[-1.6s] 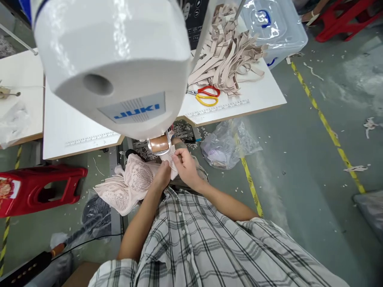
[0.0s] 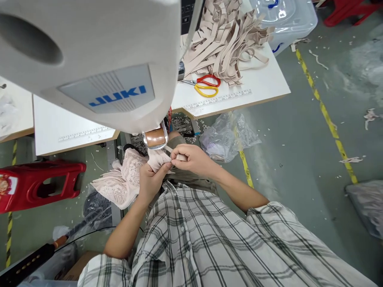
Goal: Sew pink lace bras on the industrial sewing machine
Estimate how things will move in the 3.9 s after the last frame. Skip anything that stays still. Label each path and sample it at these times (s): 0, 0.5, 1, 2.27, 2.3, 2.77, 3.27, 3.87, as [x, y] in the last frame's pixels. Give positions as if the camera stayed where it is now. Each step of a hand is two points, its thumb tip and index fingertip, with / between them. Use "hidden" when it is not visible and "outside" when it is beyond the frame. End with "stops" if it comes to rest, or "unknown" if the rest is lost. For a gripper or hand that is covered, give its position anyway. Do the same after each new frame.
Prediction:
pink lace bra: [159, 159] [159, 160] [160, 160] [163, 155] [163, 155] [160, 158] [137, 150] [140, 148]
left hand: [170, 163]/[170, 166] [171, 165]/[170, 166] [170, 160]/[170, 161] [174, 158]/[169, 160] [174, 158]/[169, 159] [164, 154]/[163, 154] [147, 185]/[136, 150] [144, 168]/[129, 139]
right hand: [173, 161]/[173, 162] [174, 163]/[175, 165] [172, 160]/[173, 162] [174, 158]/[174, 158] [174, 158]/[174, 158] [171, 155]/[171, 158] [161, 140]/[162, 143] [161, 140]/[167, 139]

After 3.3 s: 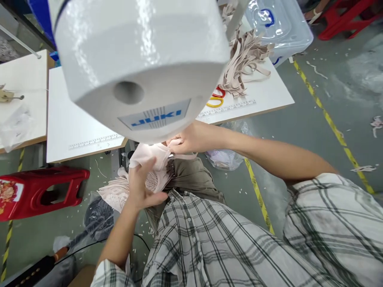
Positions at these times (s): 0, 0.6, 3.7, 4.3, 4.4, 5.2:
pink lace bra: [152, 159] [154, 157] [162, 158] [165, 151] [163, 152] [200, 158]
left hand: [162, 195]/[152, 159] [157, 177]/[142, 147] [175, 157]/[163, 141] [173, 159]/[161, 143] [173, 159]/[156, 142] [193, 189]/[198, 174]

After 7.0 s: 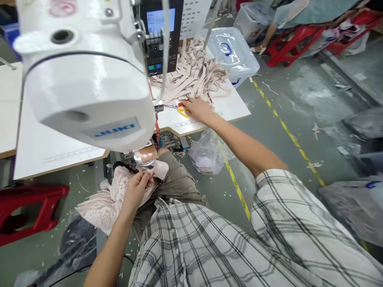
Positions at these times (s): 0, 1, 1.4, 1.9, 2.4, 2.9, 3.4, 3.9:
pink lace bra: [156, 171] [150, 176] [148, 174] [144, 176] [146, 173] [156, 169] [153, 188] [136, 166]
red and yellow scissors: [181, 109] [173, 179] [168, 182] [165, 180] [181, 129] [181, 117] [182, 103] [182, 103]
left hand: [150, 171]/[152, 177] [147, 176]/[149, 179] [143, 173]/[143, 180] [142, 173]/[143, 182] [139, 171]/[143, 176] [149, 179]/[148, 175] unknown
right hand: [187, 110]/[184, 103] [175, 183]/[170, 175] [172, 190]/[165, 177] [167, 185]/[161, 176] [177, 135]/[178, 127] [167, 158]/[170, 161] [157, 165]/[158, 171] [150, 142]/[152, 141]

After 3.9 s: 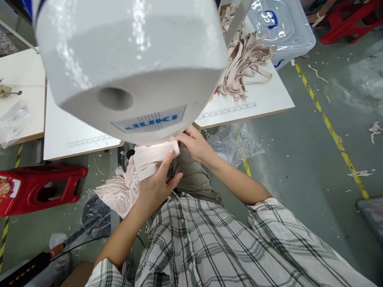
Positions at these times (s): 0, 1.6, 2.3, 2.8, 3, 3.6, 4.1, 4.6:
pink lace bra: [154, 159] [152, 158] [155, 158] [161, 157] [161, 155] [202, 165] [197, 172] [190, 175]
left hand: [177, 173]/[168, 151] [168, 169]/[160, 147] [175, 172]/[159, 146] [178, 171]/[162, 146] [176, 172]/[159, 146] [204, 201]/[199, 172] [196, 185]/[201, 167] [176, 178]/[179, 179]
right hand: [172, 134]/[174, 133] [167, 123]/[166, 123] [184, 134]/[182, 138] [182, 150]/[184, 146] [178, 150]/[182, 144] [206, 164]/[201, 166] [201, 177]/[198, 181] [209, 113]/[206, 107]

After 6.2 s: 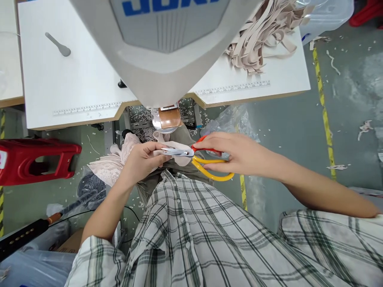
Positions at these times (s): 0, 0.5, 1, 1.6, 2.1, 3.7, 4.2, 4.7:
pink lace bra: [177, 153] [175, 156] [175, 155] [178, 153] [194, 143] [202, 178] [205, 151] [203, 150]
red and yellow scissors: [199, 157] [200, 158] [202, 161] [221, 75] [225, 59] stops
left hand: [170, 157]/[170, 154] [172, 161]/[170, 157] [175, 163]/[173, 160] [176, 152]/[173, 151] [193, 162]/[180, 140] [188, 153]/[184, 153] [196, 142]/[190, 151] [191, 145]/[189, 138]
right hand: [204, 165]/[191, 151] [205, 164]/[192, 152] [208, 164]/[195, 153] [220, 91]/[226, 71] [213, 139]/[208, 144] [211, 204]/[206, 199] [263, 5]/[268, 12] unknown

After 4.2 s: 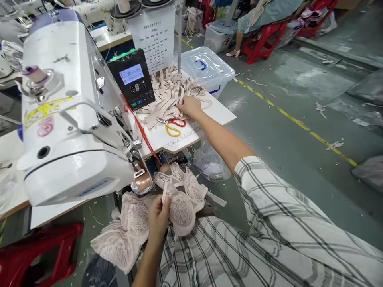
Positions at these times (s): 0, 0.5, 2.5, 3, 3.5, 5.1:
pink lace bra: [181, 199] [178, 200] [152, 204] [154, 201] [156, 198] [155, 195]
left hand: [169, 196]/[171, 203] [166, 199]/[165, 193] [141, 191]/[146, 183] [140, 188]/[146, 183] [140, 190]/[146, 184] [139, 193]/[141, 185]

